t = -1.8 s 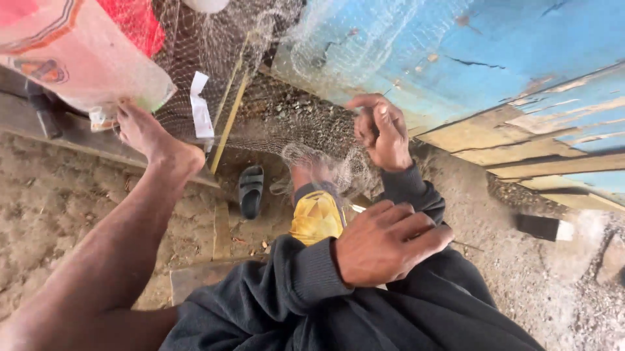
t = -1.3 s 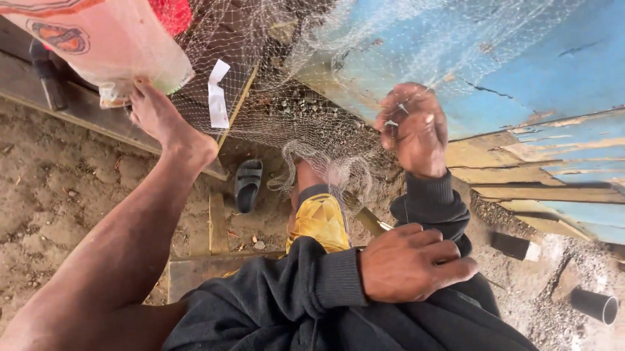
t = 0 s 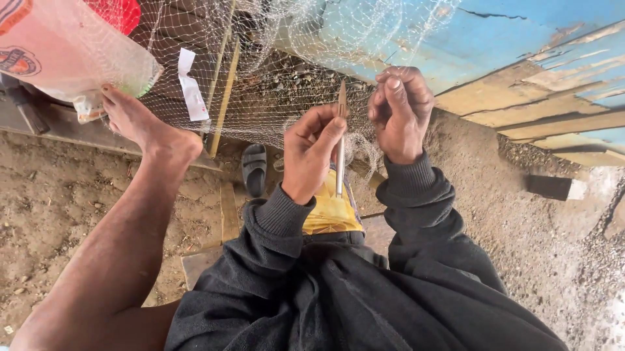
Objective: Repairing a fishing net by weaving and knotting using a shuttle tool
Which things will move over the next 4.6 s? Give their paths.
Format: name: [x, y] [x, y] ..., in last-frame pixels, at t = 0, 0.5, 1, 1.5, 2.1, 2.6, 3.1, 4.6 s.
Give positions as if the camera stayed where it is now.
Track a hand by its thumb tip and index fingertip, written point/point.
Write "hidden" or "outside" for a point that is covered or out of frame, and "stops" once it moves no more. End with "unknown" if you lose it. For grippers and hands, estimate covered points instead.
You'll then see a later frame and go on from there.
white mesh fishing net: [288, 68] [296, 70] [307, 67] [316, 51] [296, 71] [293, 83] [300, 88] [267, 56]
slim pointed netting shuttle: [341, 138] [350, 150] [352, 114] [356, 123] [360, 134] [398, 227] [400, 229] hidden
left hand: [341, 123]/[347, 114] [351, 134]/[356, 129] [338, 125]/[341, 113] [352, 101]/[347, 94] [401, 147]/[417, 146] [425, 253]/[419, 251] [422, 245]/[416, 248] [343, 115]/[335, 102]
right hand: [398, 76]/[383, 82] [392, 85]/[383, 89] [390, 94]/[377, 91] [384, 101]/[372, 100] [382, 109]/[355, 119] [354, 130]/[345, 123] [355, 139]/[344, 128] [351, 141]/[346, 137]

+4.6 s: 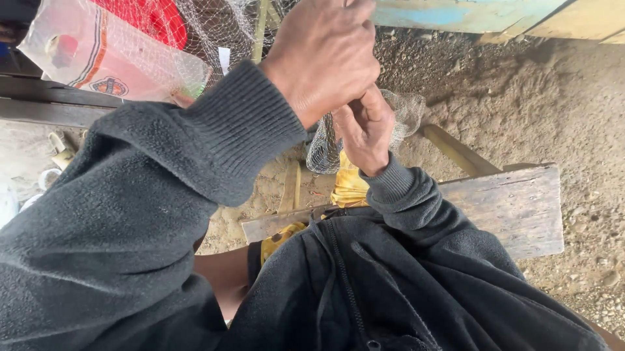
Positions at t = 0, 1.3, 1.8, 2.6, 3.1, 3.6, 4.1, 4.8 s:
white mesh fishing net: [234, 34] [269, 45] [269, 56] [276, 64] [273, 69] [278, 72] [287, 72] [287, 77]
slim pointed netting shuttle: hidden [326, 65] [321, 114] hidden hidden hidden hidden hidden
left hand: [329, 76]/[312, 64] [327, 120]/[333, 115] [320, 172]/[335, 160] [269, 187]/[282, 172] [305, 166]/[312, 156] [317, 171]/[324, 162] [322, 169]/[329, 161] [356, 183]/[368, 169]
right hand: [342, 103]/[342, 99] [337, 122]/[316, 91] [328, 110]/[331, 108] [326, 107]/[327, 103] [314, 121]/[313, 118] [316, 135]/[314, 131] [325, 133]/[323, 130] [358, 117]/[344, 113]

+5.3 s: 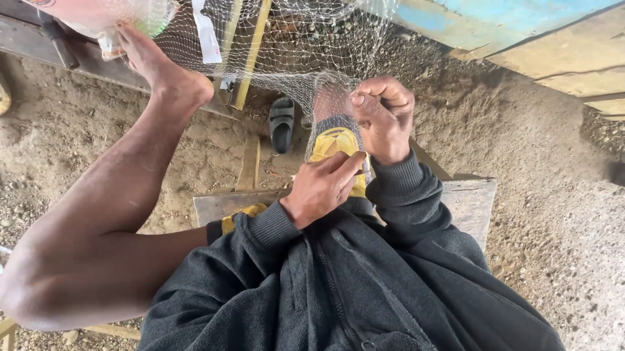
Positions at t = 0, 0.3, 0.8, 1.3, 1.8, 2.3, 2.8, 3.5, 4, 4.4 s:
white mesh fishing net: [293, 44] [298, 41] [292, 35] [293, 37] [293, 29] [295, 36] [288, 32] [288, 44] stops
slim pointed netting shuttle: hidden hidden hidden [282, 205] [236, 85] [257, 91] [305, 105] [386, 216] [404, 233] [388, 224]
left hand: [351, 169]/[368, 158] [339, 173]/[348, 152] [348, 183]/[369, 157] [361, 182]/[375, 158] [332, 92]/[342, 74] [304, 92]/[320, 89] [345, 120]/[358, 107] [417, 255]/[421, 260] [442, 287]/[435, 278] [411, 241]/[414, 247]
right hand: [357, 93]/[355, 98] [370, 88]/[356, 87] [355, 98]/[354, 94] [342, 104]/[346, 96] [351, 102]/[347, 105] [352, 104]/[352, 105] [326, 113]/[334, 108] [335, 112]/[334, 105] [331, 121]/[341, 113] [326, 122]/[328, 116]

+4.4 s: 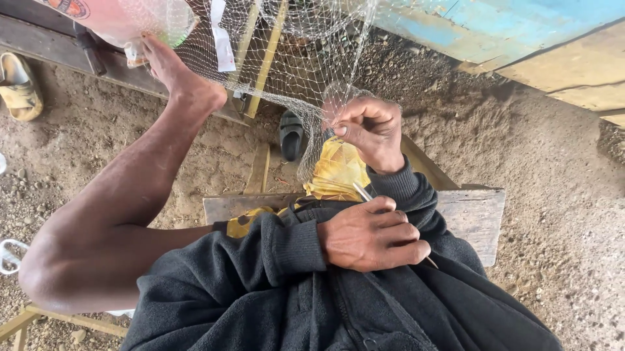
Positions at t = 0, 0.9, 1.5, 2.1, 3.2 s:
white mesh fishing net: [298, 54] [303, 56] [305, 55] [307, 52] [314, 6]
slim pointed netting shuttle: [393, 224] [279, 162] [345, 118] [306, 131] [380, 96]
left hand: [415, 241]/[419, 248] [348, 172]/[372, 162] [318, 129]/[346, 105] [316, 124]/[344, 104] [365, 77]/[368, 75]
right hand: [334, 125]/[336, 119] [379, 97]/[374, 82] [363, 115]/[369, 111] [368, 108]/[370, 107] [358, 92]/[355, 84]

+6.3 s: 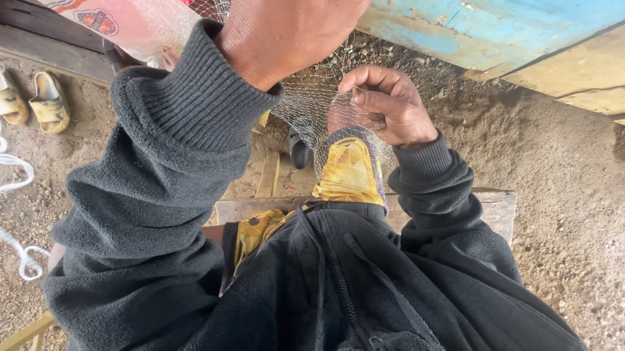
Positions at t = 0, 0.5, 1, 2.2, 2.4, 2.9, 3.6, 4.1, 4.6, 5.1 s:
white mesh fishing net: [312, 93] [312, 89] [259, 36] [311, 57] [312, 57] [308, 47] [315, 47] stops
slim pointed netting shuttle: hidden hidden hidden [366, 185] [367, 181] [348, 145] [321, 97] [323, 104] [320, 101] [337, 107]
right hand: [351, 94]/[344, 90] [358, 97]/[346, 88] [360, 94]/[356, 89] [359, 109]/[364, 103] [367, 107]/[367, 98] [386, 90]/[369, 84] [392, 94]/[374, 88] [394, 95]/[373, 96] [396, 99]/[373, 96] [378, 95]/[360, 98]

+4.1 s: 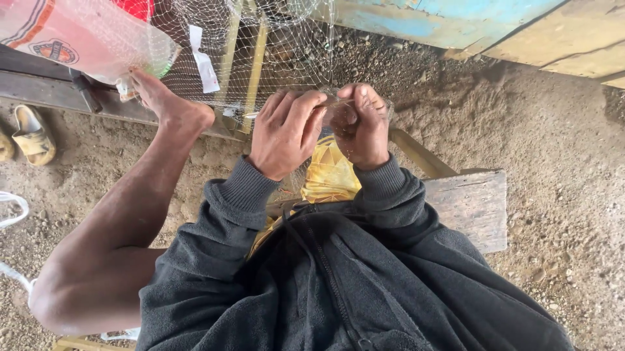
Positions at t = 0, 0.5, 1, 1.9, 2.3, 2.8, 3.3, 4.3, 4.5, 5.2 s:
white mesh fishing net: [273, 51] [274, 52] [272, 52] [268, 73] [268, 72] [253, 81] [251, 85] [262, 92] [263, 91] [263, 86]
slim pointed netting shuttle: [288, 109] [285, 106] [303, 110] [354, 162] [358, 163] [358, 167] [361, 167] [373, 161] [367, 160] [382, 152]
left hand: [318, 107]/[326, 97] [304, 106]/[313, 104] [334, 111]/[341, 95] [379, 200]/[389, 195] [388, 194]/[396, 192] [391, 191]/[393, 192] [394, 188]/[393, 191] [440, 204]/[434, 200] [439, 207]/[432, 203] [467, 201]/[467, 190]
right hand: [362, 89]/[341, 93] [363, 94]/[341, 93] [345, 92]/[327, 97] [329, 109]/[311, 100] [330, 105]/[315, 108] [301, 128]/[288, 135] [295, 132]/[286, 135] [319, 124]/[303, 131] [321, 124]/[302, 129] [308, 137]/[301, 131]

